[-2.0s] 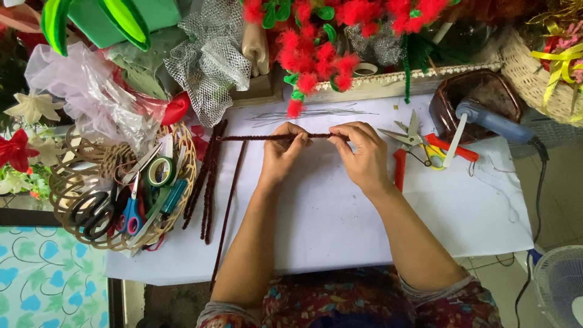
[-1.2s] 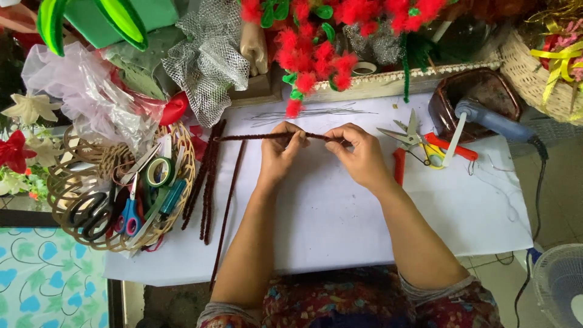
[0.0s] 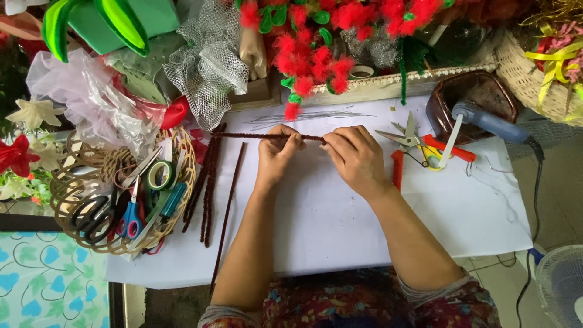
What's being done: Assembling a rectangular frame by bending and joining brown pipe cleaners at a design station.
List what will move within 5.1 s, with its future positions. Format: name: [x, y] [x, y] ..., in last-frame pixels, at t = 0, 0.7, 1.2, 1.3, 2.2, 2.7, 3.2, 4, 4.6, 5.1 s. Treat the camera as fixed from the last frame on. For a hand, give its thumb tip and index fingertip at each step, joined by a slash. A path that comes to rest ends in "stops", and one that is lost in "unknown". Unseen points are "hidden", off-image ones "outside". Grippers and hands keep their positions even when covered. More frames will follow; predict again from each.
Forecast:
twisted brown pipe cleaner on wire: [275, 137] [278, 140] [277, 141] [276, 141] [279, 138] [291, 132] [295, 135] [294, 132] stops
left hand: [300, 135]/[300, 139] [305, 138]/[306, 138] [308, 141]/[311, 142] [308, 141]/[310, 143] [308, 138]/[310, 139] [283, 126]/[293, 121] [285, 128]/[299, 123] [256, 122]/[279, 116] [244, 122]/[265, 111] [289, 126]/[291, 118]
right hand: [326, 141]/[323, 140] [329, 142]/[329, 140] [333, 145]/[333, 148] [332, 147]/[332, 148] [331, 144]/[329, 153] [338, 140]/[336, 143] [343, 138]/[337, 142] [339, 136]/[337, 139] [339, 137]/[338, 141] [344, 131]/[340, 134]

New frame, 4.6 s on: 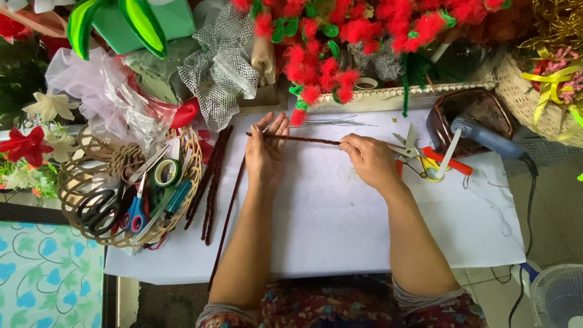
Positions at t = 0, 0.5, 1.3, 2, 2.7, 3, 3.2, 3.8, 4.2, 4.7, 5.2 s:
twisted brown pipe cleaner on wire: [299, 138] [301, 135] [301, 137] [299, 154] [299, 152] [297, 149] [298, 148] [297, 145] stops
left hand: [252, 126]/[272, 116] [294, 132]/[297, 124] [306, 146]/[300, 132] [264, 183]/[255, 166] [270, 182]/[254, 163] [274, 186]/[269, 169] [330, 230]/[329, 222] [418, 303]/[427, 296] [406, 266]/[421, 267] [402, 245]/[434, 258] [393, 255]/[407, 243]

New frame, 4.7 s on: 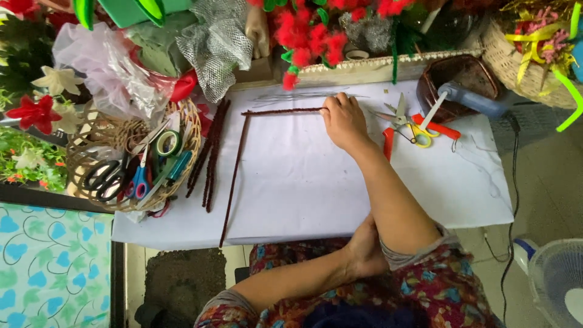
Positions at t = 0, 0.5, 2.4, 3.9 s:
twisted brown pipe cleaner on wire: [288, 110] [287, 111] [285, 123] [278, 122]
left hand: [389, 203]/[419, 214] [377, 205]/[393, 200] [552, 305]/[575, 298] [257, 133]/[244, 117]
right hand: [325, 109]/[329, 112] [324, 112]/[327, 116] [258, 243]/[246, 256] [301, 129]/[304, 127]

